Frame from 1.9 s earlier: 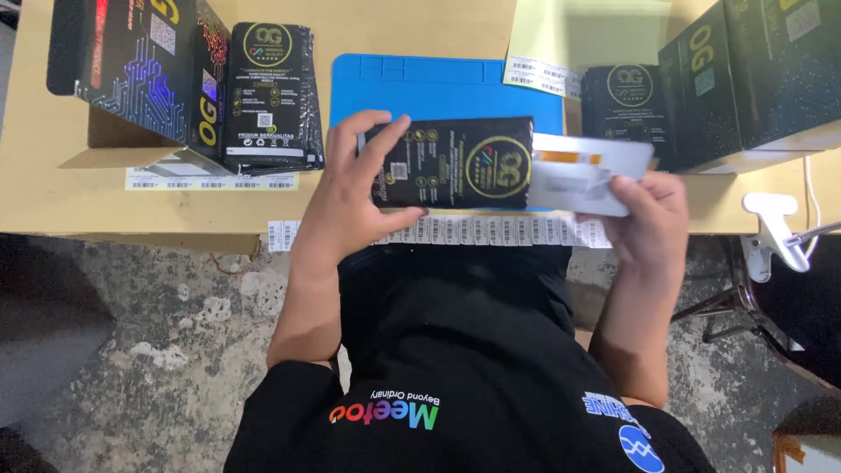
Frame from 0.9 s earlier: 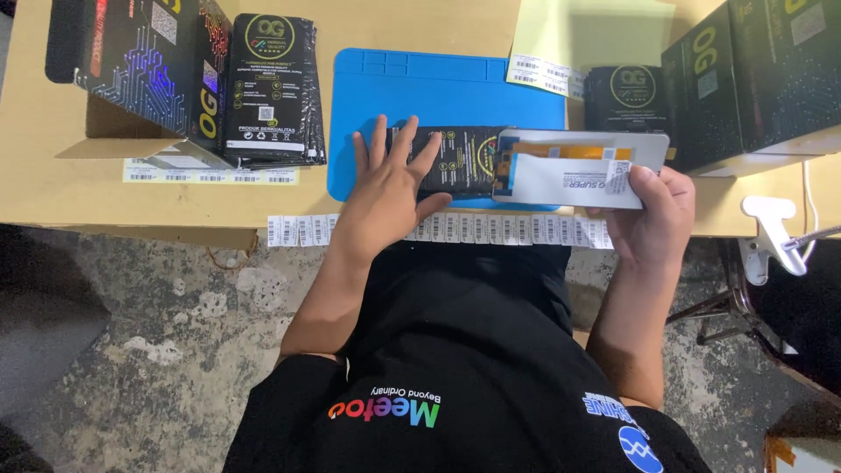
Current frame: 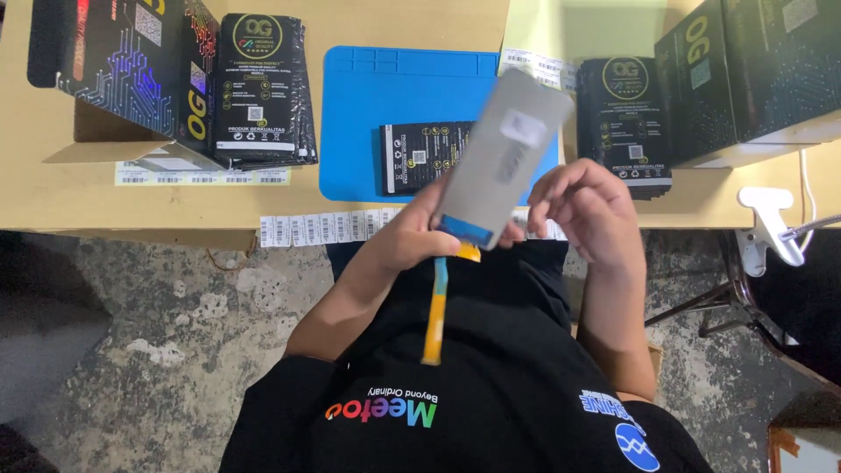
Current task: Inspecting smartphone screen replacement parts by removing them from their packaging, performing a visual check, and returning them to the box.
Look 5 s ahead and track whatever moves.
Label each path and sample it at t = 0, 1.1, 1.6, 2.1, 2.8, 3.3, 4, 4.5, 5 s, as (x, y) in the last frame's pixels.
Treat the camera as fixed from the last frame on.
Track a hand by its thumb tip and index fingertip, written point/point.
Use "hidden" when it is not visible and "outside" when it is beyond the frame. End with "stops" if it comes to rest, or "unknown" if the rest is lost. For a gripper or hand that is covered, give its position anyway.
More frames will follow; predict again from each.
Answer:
smartphone replacement screen with printed film: (503, 158) (431, 115) (434, 116) (428, 114) (425, 115) (448, 119) (429, 100) (400, 88) (474, 122)
left hand: (465, 255)/(504, 170) (443, 233)/(442, 113) (438, 236)/(444, 109) (436, 230)/(438, 112) (436, 233)/(436, 119) (448, 216)/(459, 124) (430, 183)/(434, 99) (394, 148)/(416, 87) (459, 197)/(490, 129)
right hand: (572, 190)/(549, 196) (491, 278)/(457, 226) (492, 278)/(460, 231) (498, 288)/(453, 235) (516, 277)/(462, 222) (499, 281)/(453, 228) (475, 285)/(436, 249) (463, 311)/(441, 286) (493, 263)/(492, 238)

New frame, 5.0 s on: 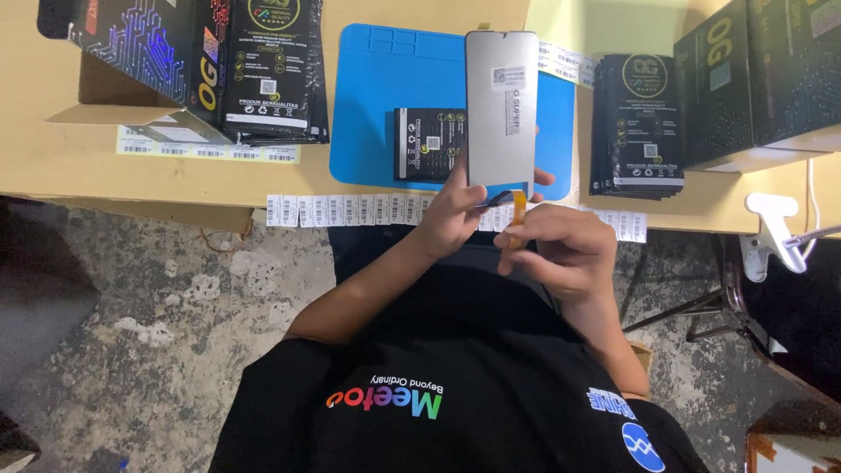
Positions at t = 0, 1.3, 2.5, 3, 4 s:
smartphone replacement screen with printed film: (501, 114) (515, 122) (498, 119) (495, 123) (499, 133)
left hand: (480, 190)/(514, 123) (475, 202)/(519, 138) (478, 192)/(495, 127) (480, 197)/(495, 124) (489, 190)/(499, 135)
right hand: (510, 258)/(511, 233) (528, 250)/(524, 234) (529, 214)/(551, 178) (503, 209)/(496, 195) (486, 219)/(524, 170)

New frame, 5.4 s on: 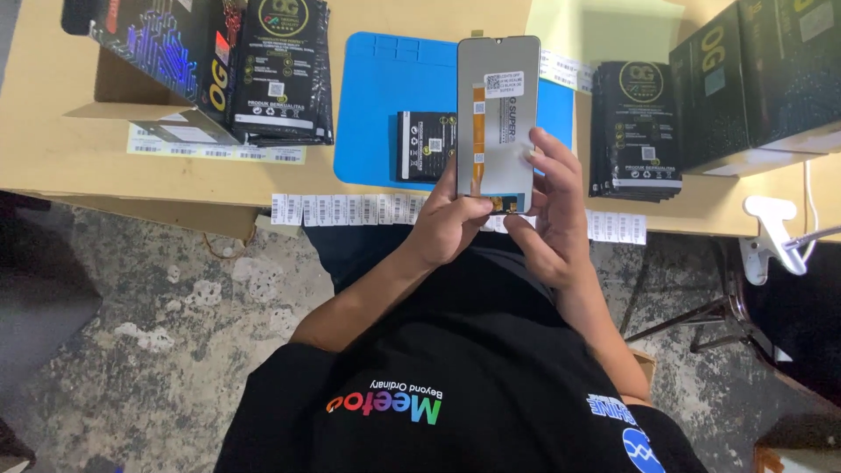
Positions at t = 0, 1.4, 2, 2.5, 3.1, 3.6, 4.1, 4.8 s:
smartphone replacement screen with printed film: (497, 125) (504, 126) (508, 123) (511, 125) (558, 130) (583, 143) (599, 176) (589, 176)
left hand: (490, 201)/(491, 137) (489, 210)/(493, 145) (492, 209)/(498, 147) (497, 202)/(510, 140) (509, 193)/(532, 141) (519, 221)/(528, 194) (529, 227)/(545, 206) (531, 232)/(548, 210)
right hand: (504, 211)/(535, 154) (522, 211)/(537, 172) (519, 205)/(537, 170) (517, 207)/(520, 168) (529, 195)/(548, 139) (579, 187)/(587, 146) (690, 161)/(688, 155) (654, 144)/(655, 156)

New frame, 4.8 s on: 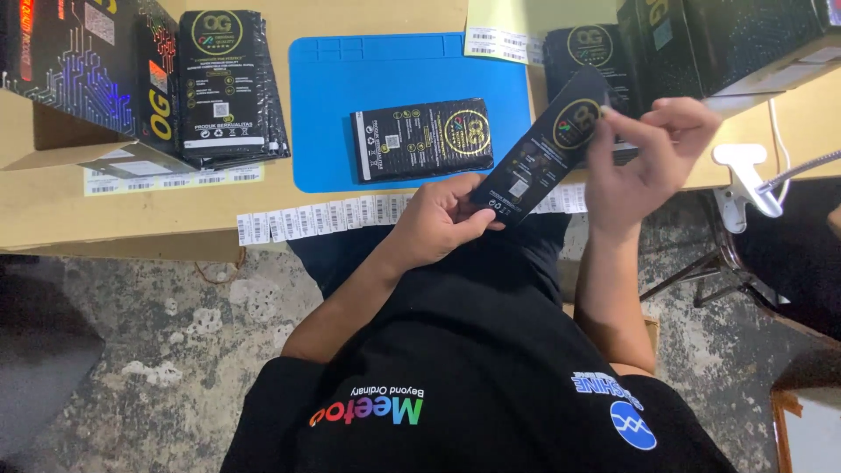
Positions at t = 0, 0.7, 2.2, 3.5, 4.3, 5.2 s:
smartphone replacement screen with printed film: (544, 150) (476, 100) (498, 92) (511, 107) (507, 110) (528, 139)
left hand: (496, 214)/(511, 189) (456, 165)/(459, 157) (458, 176)/(450, 143) (476, 192)/(461, 141) (477, 191)/(463, 140) (486, 212)/(479, 157)
right hand: (601, 108)/(604, 120) (451, 237)/(453, 243) (580, 236)/(591, 233) (641, 199)/(642, 197) (645, 169)/(642, 165) (641, 125)/(647, 133)

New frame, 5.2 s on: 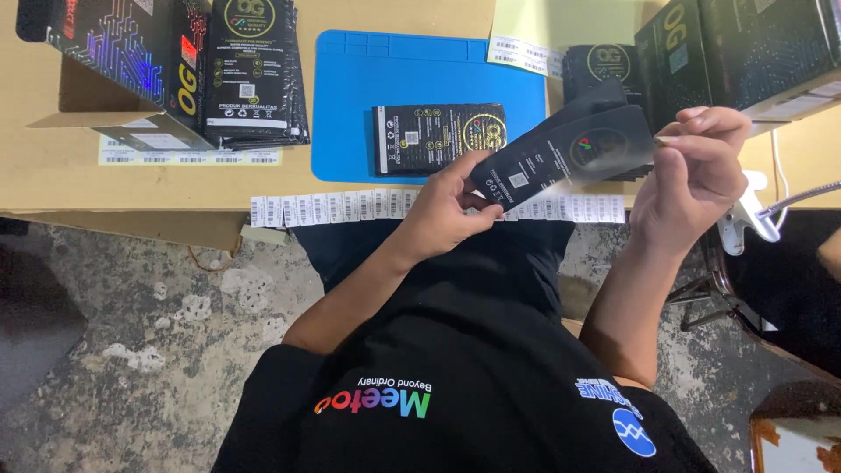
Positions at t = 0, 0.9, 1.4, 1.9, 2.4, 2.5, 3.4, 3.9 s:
smartphone replacement screen with printed film: (552, 145) (553, 140) (553, 142) (553, 142) (551, 141) (552, 141) (541, 115) (554, 140)
right hand: (663, 139)/(669, 147) (666, 159)/(670, 168) (666, 169)/(669, 180) (668, 165)/(671, 175) (666, 145)/(670, 152) (665, 145)/(668, 152) (521, 238)/(507, 189) (615, 167)/(647, 98)

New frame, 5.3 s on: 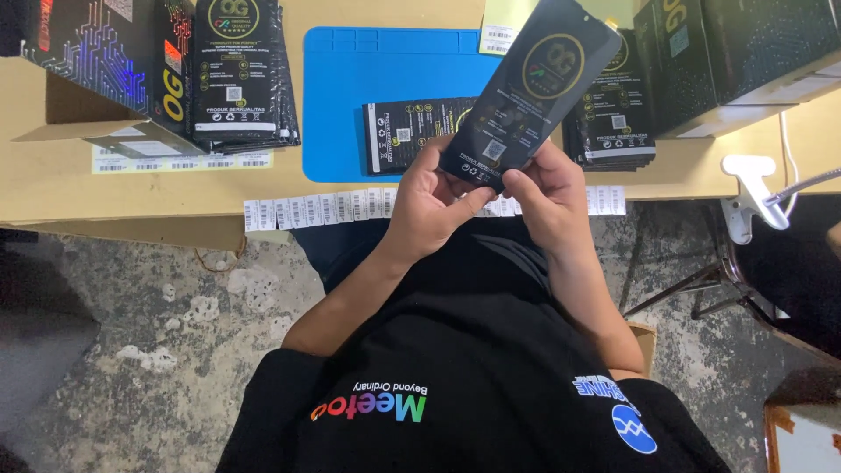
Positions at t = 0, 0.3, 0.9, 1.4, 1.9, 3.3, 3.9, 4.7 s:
smartphone replacement screen with printed film: (531, 92) (529, 94) (533, 91) (532, 97) (520, 100) (502, 112) (508, 111) (513, 111)
left hand: (493, 199)/(474, 149) (492, 194)/(474, 145) (467, 161)/(481, 132) (445, 158)/(472, 141) (489, 186)/(477, 136) (464, 164)/(466, 153) (465, 171)/(472, 153) (466, 182)/(477, 150)
right hand: (510, 172)/(502, 148) (507, 173)/(497, 149) (512, 170)/(502, 144) (507, 171)/(499, 144) (503, 170)/(492, 150) (500, 179)/(489, 162) (509, 178)/(493, 156) (515, 177)/(500, 158)

